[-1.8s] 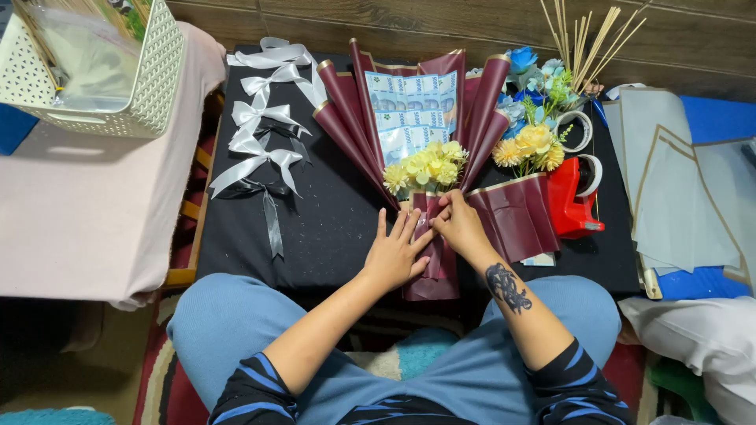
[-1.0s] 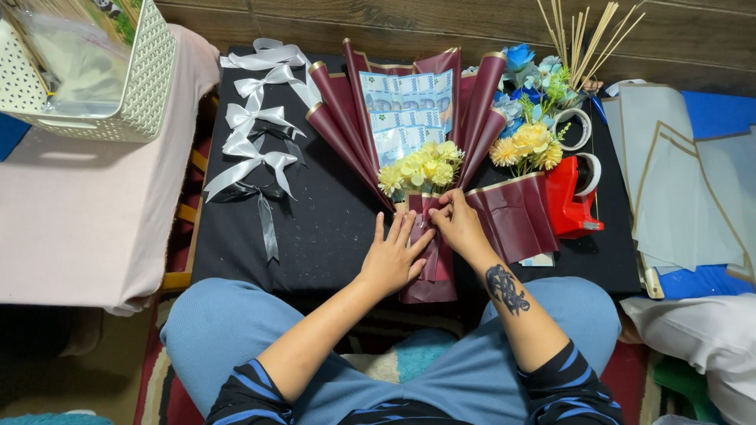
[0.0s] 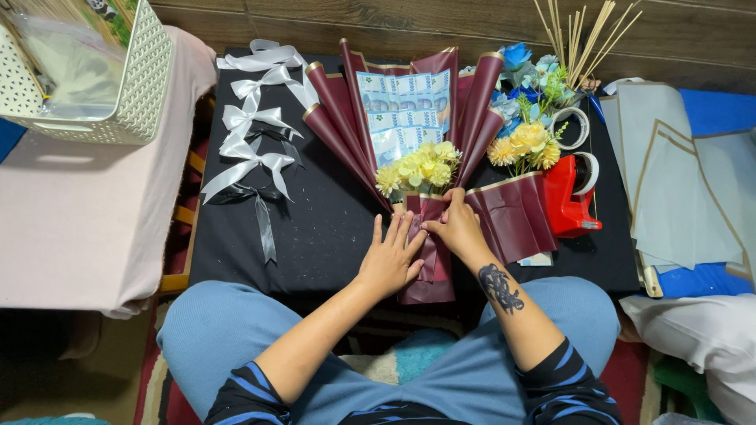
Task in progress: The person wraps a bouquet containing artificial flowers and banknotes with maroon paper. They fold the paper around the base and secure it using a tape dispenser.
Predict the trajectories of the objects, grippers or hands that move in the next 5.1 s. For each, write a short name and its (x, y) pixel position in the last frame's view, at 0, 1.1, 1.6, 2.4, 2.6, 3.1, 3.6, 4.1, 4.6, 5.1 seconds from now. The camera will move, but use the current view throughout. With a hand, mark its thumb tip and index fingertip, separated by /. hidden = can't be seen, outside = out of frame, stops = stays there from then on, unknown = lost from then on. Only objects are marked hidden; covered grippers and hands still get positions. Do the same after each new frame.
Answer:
pleated maroon paper piece: (429, 234) (423, 235) (423, 235) (410, 244) (409, 246) (390, 236) (391, 227) (388, 226) (397, 239) (398, 239)
left hand: (423, 263)/(425, 233) (387, 228)/(382, 201) (397, 230)/(382, 230) (403, 235)/(398, 234) (403, 234)/(401, 223) (401, 260)/(381, 235) (396, 238)/(388, 229) (396, 230)/(385, 225) (403, 231)/(389, 224) (398, 231)/(396, 225)
right hand: (424, 228)/(445, 202) (578, 183)/(585, 196) (568, 188)/(577, 200) (415, 241)/(420, 237) (415, 236)/(422, 214) (401, 236)/(408, 220) (413, 226)/(418, 220) (432, 234)/(444, 226) (402, 237)/(397, 225) (399, 249)/(395, 222)

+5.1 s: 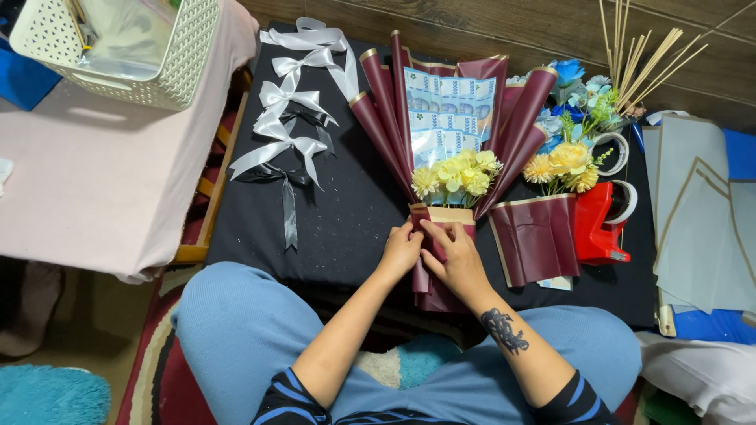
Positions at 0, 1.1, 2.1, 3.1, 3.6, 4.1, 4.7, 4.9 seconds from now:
maroon-wrapped banknote and flower bouquet: (450, 164) (452, 164) (454, 167) (461, 169) (459, 168) (460, 168) (501, 141) (511, 146)
pleated maroon paper piece: (421, 242) (427, 245) (428, 244) (437, 242) (433, 239) (432, 239) (438, 235) (441, 233)
left hand: (421, 233)/(418, 226) (424, 240)/(416, 228) (423, 242)/(416, 232) (436, 249)/(424, 229) (431, 248)/(417, 231) (436, 250)/(418, 233) (444, 268)/(424, 230) (440, 264)/(423, 230)
right hand: (422, 252)/(423, 225) (430, 252)/(434, 230) (436, 247)/(473, 227) (442, 251)/(470, 239) (441, 250)/(468, 240) (439, 252)/(469, 241) (441, 256)/(465, 235) (440, 255)/(461, 233)

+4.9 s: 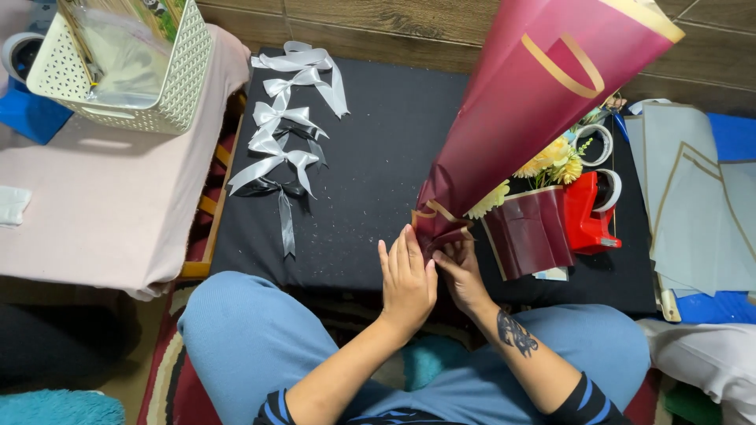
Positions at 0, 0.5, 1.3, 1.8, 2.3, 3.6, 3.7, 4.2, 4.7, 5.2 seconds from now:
maroon-wrapped banknote and flower bouquet: (490, 144) (490, 145) (470, 137) (463, 136) (466, 118) (487, 131) (491, 130) (481, 121) (472, 113) (481, 116)
pleated maroon paper piece: (432, 233) (430, 233) (417, 229) (406, 228) (397, 213) (400, 211) (402, 210) (398, 202) (392, 196) (394, 194)
strip of clear tape: hidden hidden hidden hidden hidden (584, 265) (578, 266) (575, 233) (531, 211) (497, 179)
left hand: (431, 261)/(411, 229) (428, 262)/(417, 243) (419, 261)/(407, 244) (410, 258)/(396, 241) (395, 241)/(382, 219) (396, 236)/(389, 219) (396, 235)/(389, 218) (392, 233)/(385, 215) (389, 230)/(381, 210) (388, 228)/(378, 212)
right hand: (435, 255)/(453, 232) (431, 253)/(451, 233) (419, 251)/(444, 223) (417, 246)/(437, 218) (620, 239)/(617, 234) (580, 260)/(589, 263) (579, 265)/(585, 266) (576, 234)/(575, 228) (526, 221)/(533, 202) (508, 189)/(504, 170)

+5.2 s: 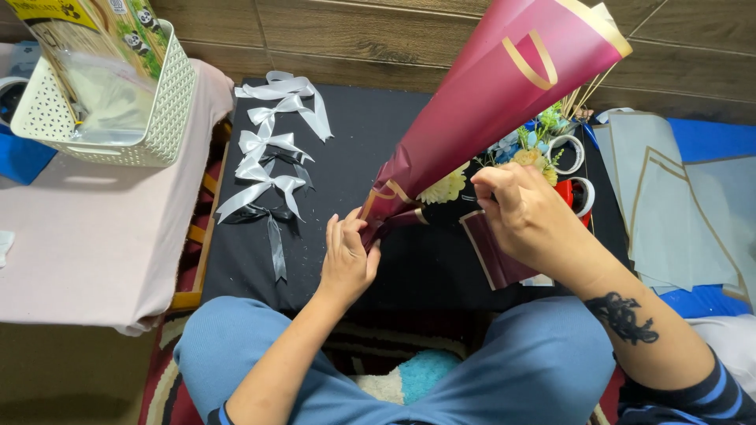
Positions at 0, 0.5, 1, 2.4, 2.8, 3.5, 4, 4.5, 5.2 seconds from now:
maroon-wrapped banknote and flower bouquet: (457, 132) (478, 139) (444, 142) (506, 167) (505, 164) (513, 154) (516, 155) (508, 162) (474, 146)
pleated maroon paper piece: (380, 210) (383, 207) (371, 217) (391, 229) (389, 226) (389, 220) (391, 222) (390, 223) (363, 233)
strip of clear tape: (475, 191) (434, 181) (431, 258) hidden hidden hidden hidden hidden hidden
left hand: (377, 243)/(366, 228) (376, 240)/(368, 222) (374, 253)/(357, 232) (377, 257)/(373, 236) (377, 258)/(375, 236) (377, 257)/(382, 233) (379, 257)/(384, 232) (379, 254)/(382, 229) (378, 254)/(368, 209)
right hand: (486, 200)/(480, 183) (445, 197)/(426, 158) (436, 263)/(441, 235) (385, 220)/(335, 188) (389, 216)/(342, 190) (388, 212)/(349, 180) (397, 213)/(360, 201) (402, 215)/(367, 199) (371, 226)/(369, 205)

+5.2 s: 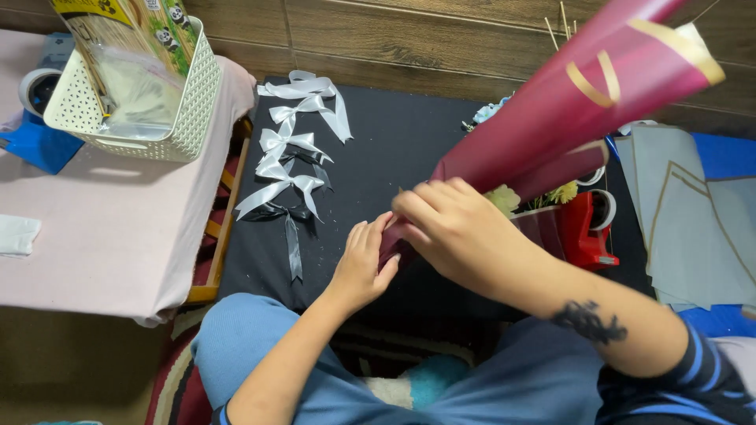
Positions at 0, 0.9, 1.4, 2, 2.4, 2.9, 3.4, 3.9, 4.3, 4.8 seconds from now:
maroon-wrapped banknote and flower bouquet: (502, 153) (447, 181) (422, 193) (410, 195) stops
pleated maroon paper piece: (391, 237) (427, 265) (402, 262) (409, 259) (413, 254) (410, 252) (399, 240) stops
pleated maroon paper piece: (539, 230) (539, 230) (539, 230) (539, 230) (606, 207) (584, 203) (639, 166) (486, 228) (497, 223) (483, 236)
left hand: (398, 257)/(391, 213) (421, 261)/(407, 250) (398, 265)/(377, 257) (401, 266)/(377, 253) (398, 267)/(373, 251) (398, 269)/(374, 253) (400, 269)/(395, 267) (394, 267)/(401, 267) (406, 272)/(400, 275) (410, 269)/(401, 274)
right hand: (400, 230)/(398, 210) (436, 283)/(440, 259) (420, 282)/(420, 264) (420, 280)/(433, 255) (503, 254)/(513, 250) (534, 251)/(536, 253) (545, 253)/(550, 248) (420, 285)/(431, 264) (434, 281)/(433, 272) (436, 269)/(437, 265)

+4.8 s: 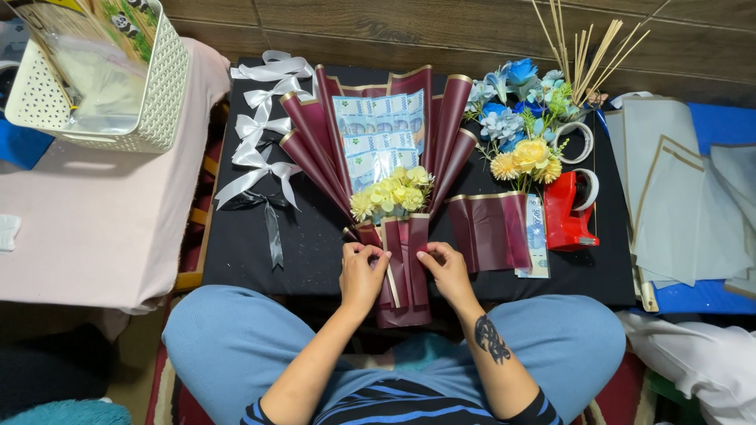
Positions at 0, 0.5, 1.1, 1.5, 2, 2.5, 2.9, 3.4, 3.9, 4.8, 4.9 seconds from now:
left hand: (389, 256)/(382, 261) (385, 254)/(383, 258) (374, 255)/(376, 250) (382, 264)/(374, 237) (385, 253)/(377, 238) (387, 260)/(385, 243) (389, 267)/(383, 241) (387, 269)/(384, 244) (389, 272)/(382, 251) (392, 271)/(388, 257) (394, 272)/(387, 258)
right hand: (417, 254)/(419, 250) (410, 258)/(414, 244) (407, 256)/(420, 235) (404, 253)/(418, 228) (399, 254)/(412, 231) (408, 252)/(416, 240) (407, 256)/(403, 236) (405, 257)/(404, 235) (405, 269)/(402, 234) stops

